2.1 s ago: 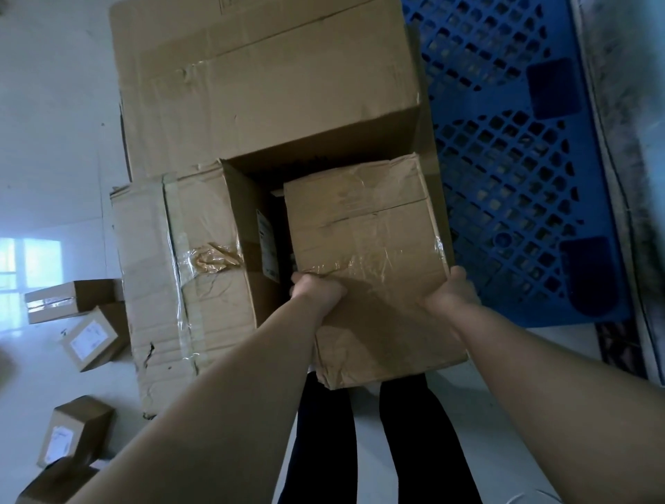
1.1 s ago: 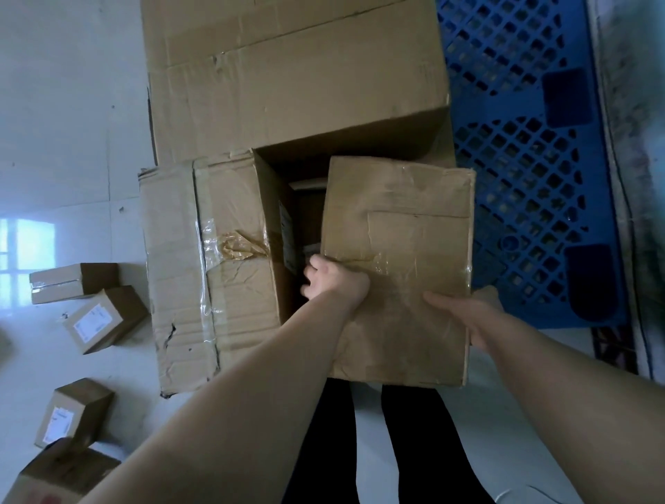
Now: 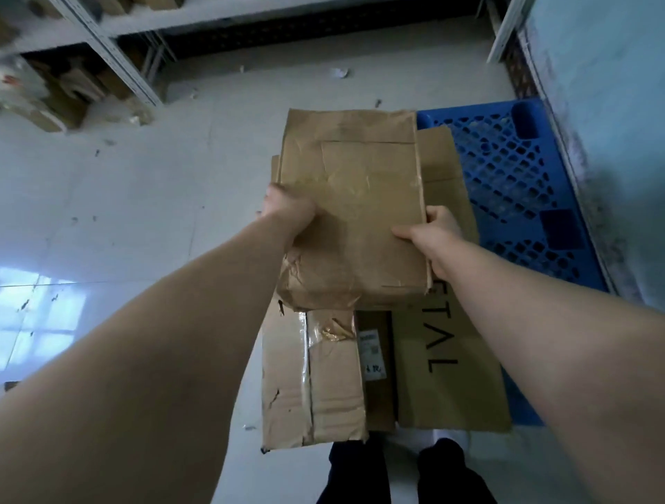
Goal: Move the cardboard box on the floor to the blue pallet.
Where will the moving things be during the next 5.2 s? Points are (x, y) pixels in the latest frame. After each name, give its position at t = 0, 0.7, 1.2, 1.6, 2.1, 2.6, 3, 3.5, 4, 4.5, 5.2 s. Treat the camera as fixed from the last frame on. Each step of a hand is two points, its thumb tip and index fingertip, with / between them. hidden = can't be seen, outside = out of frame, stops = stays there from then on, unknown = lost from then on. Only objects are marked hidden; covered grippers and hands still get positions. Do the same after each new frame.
worn brown cardboard box: (353, 208) (327, 233) stops
left hand: (318, 208)/(284, 193) (262, 288)/(270, 280) outside outside outside outside outside outside outside outside outside/(285, 453)
right hand: (388, 226)/(417, 211) (327, 264)/(325, 260) (175, 480)/outside outside outside outside outside outside outside/(42, 496) outside/(46, 486) outside

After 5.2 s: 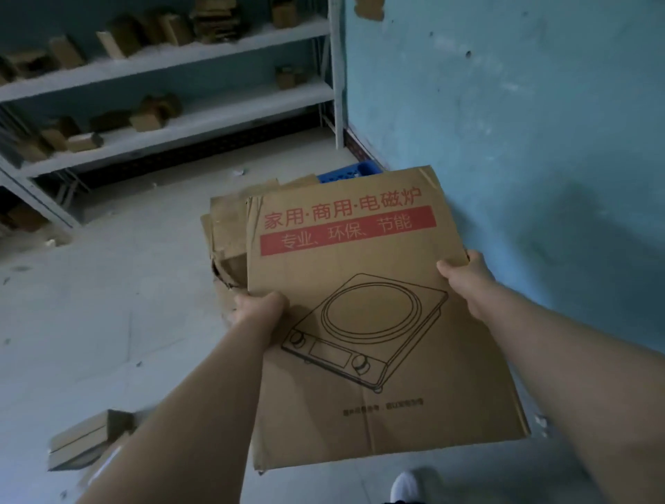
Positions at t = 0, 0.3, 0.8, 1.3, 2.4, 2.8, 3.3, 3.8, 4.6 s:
induction cooker box with red print: (369, 317) (429, 317) (415, 309) (379, 302) (358, 301) (354, 296) (355, 301) stops
left hand: (283, 302)/(252, 296) (356, 300)/(323, 302) (364, 297)/(332, 311) (357, 324)/(334, 323) (345, 365)/(334, 379) (334, 363)/(326, 371) (328, 343)/(332, 338) (293, 332)/(301, 328) (293, 322)/(294, 319)
right hand: (441, 260)/(456, 252) (485, 261)/(499, 256) (450, 268)/(459, 264) (412, 286)/(417, 266) (409, 310)/(422, 291) (405, 306)/(419, 288) (384, 316)/(384, 311) (366, 314)/(363, 315) (377, 291)/(376, 293)

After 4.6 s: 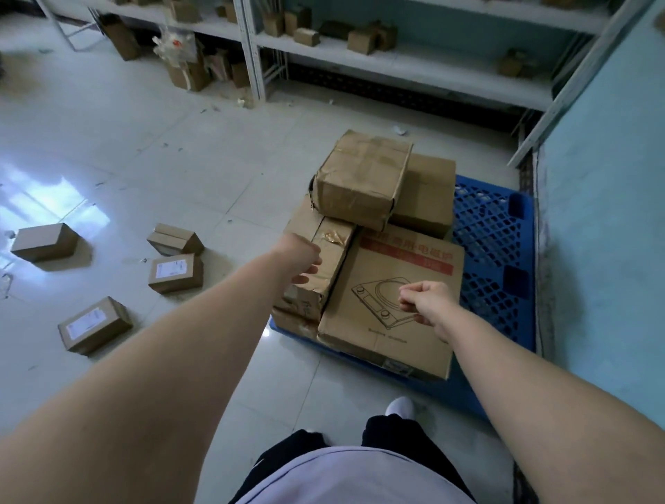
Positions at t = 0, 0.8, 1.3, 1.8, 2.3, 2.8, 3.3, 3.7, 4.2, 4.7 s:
worn brown cardboard box: (362, 177) (362, 177) (362, 177) (362, 177) (362, 177) (362, 177) (362, 177) (363, 171) (365, 175) (376, 158)
left hand: (315, 254)/(319, 253) (364, 250)/(366, 246) (366, 288)/(370, 281) (392, 286)/(395, 281) (387, 297)/(396, 294) (338, 252)/(338, 249) (305, 195)/(305, 200) (328, 168)/(306, 172) (332, 171)/(322, 178) (334, 136)/(326, 142)
right hand: (403, 291)/(400, 291) (479, 293)/(472, 290) (486, 319)/(480, 315) (501, 327)/(495, 324) (491, 325)/(487, 322) (442, 280)/(439, 277) (386, 218)/(384, 218) (387, 188)/(399, 201) (382, 184)/(393, 199) (379, 167)/(391, 188)

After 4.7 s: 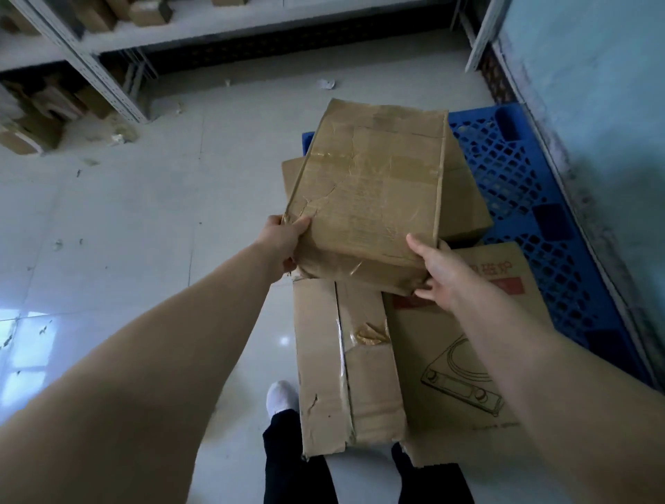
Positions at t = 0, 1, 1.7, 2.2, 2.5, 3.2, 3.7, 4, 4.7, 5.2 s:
worn brown cardboard box: (369, 192) (319, 170) stops
induction cooker box with red print: (473, 353) (473, 353) (473, 353) (463, 349) (459, 347) (589, 338) (590, 340) (576, 343) stops
taped cardboard box marked V4: (348, 362) (348, 362) (348, 362) (348, 362) (348, 362) (348, 362) (348, 362) (348, 362) (347, 352) (384, 355)
left hand: (308, 215)/(295, 221) (284, 225)/(271, 214) (434, 304)/(419, 286) unknown
right hand: (405, 233)/(423, 242) (324, 256)/(334, 250) (500, 432)/(502, 437) (505, 387)/(514, 379) (509, 355)/(560, 332) outside outside (599, 358)/(633, 340) (394, 341)/(400, 339) (432, 342)/(433, 338)

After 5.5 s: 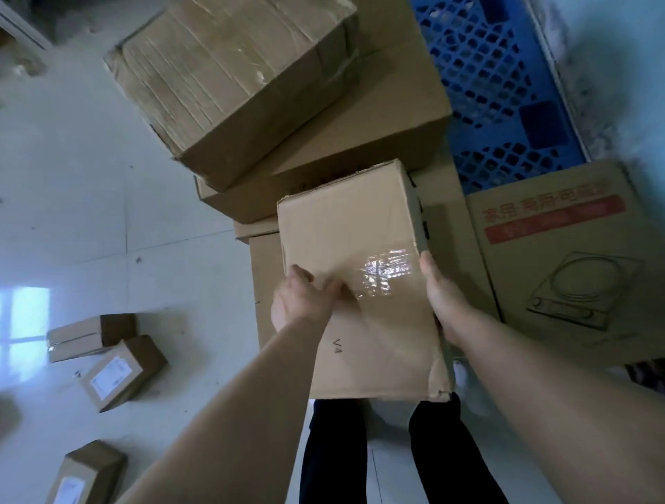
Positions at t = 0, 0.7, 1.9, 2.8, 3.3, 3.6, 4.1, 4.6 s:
worn brown cardboard box: (237, 78) (237, 78) (284, 75) (348, 30) (490, 155) (460, 207) (434, 263) (440, 267)
taped cardboard box marked V4: (364, 286) (290, 308) (300, 297) stops
left hand: (341, 276)/(312, 280) (261, 307)/(238, 323) (122, 101)/(165, 133) (237, 90)/(204, 84) (452, 237)/(411, 215) (437, 309)/(403, 292) (371, 301)/(362, 292) (296, 302)/(231, 344)
right hand: (421, 248)/(422, 268) (328, 303)/(351, 279) (249, 105)/(285, 129) (360, 109)/(389, 97) (597, 232)/(618, 206) (553, 303)/(570, 271) (498, 289)/(514, 266) (462, 289)/(506, 258)

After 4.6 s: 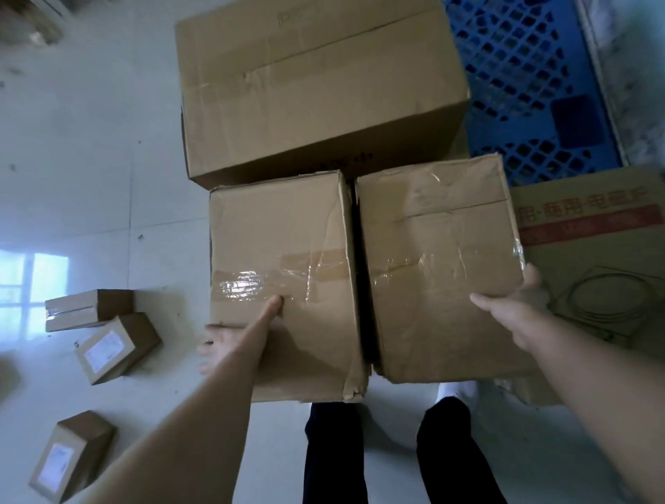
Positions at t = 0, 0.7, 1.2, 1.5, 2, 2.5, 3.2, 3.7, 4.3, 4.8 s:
worn brown cardboard box: (445, 270) (429, 259) stops
left hand: (280, 295)/(211, 333) (266, 275)/(209, 311) (272, 254)/(247, 262) (266, 207)/(265, 212) (190, 271)/(194, 289) (69, 464)/(126, 402) unknown
right hand: (465, 297)/(519, 267) (465, 288)/(514, 248) (449, 279)/(464, 247) (444, 262)/(438, 255) (565, 328)/(559, 341) outside unknown

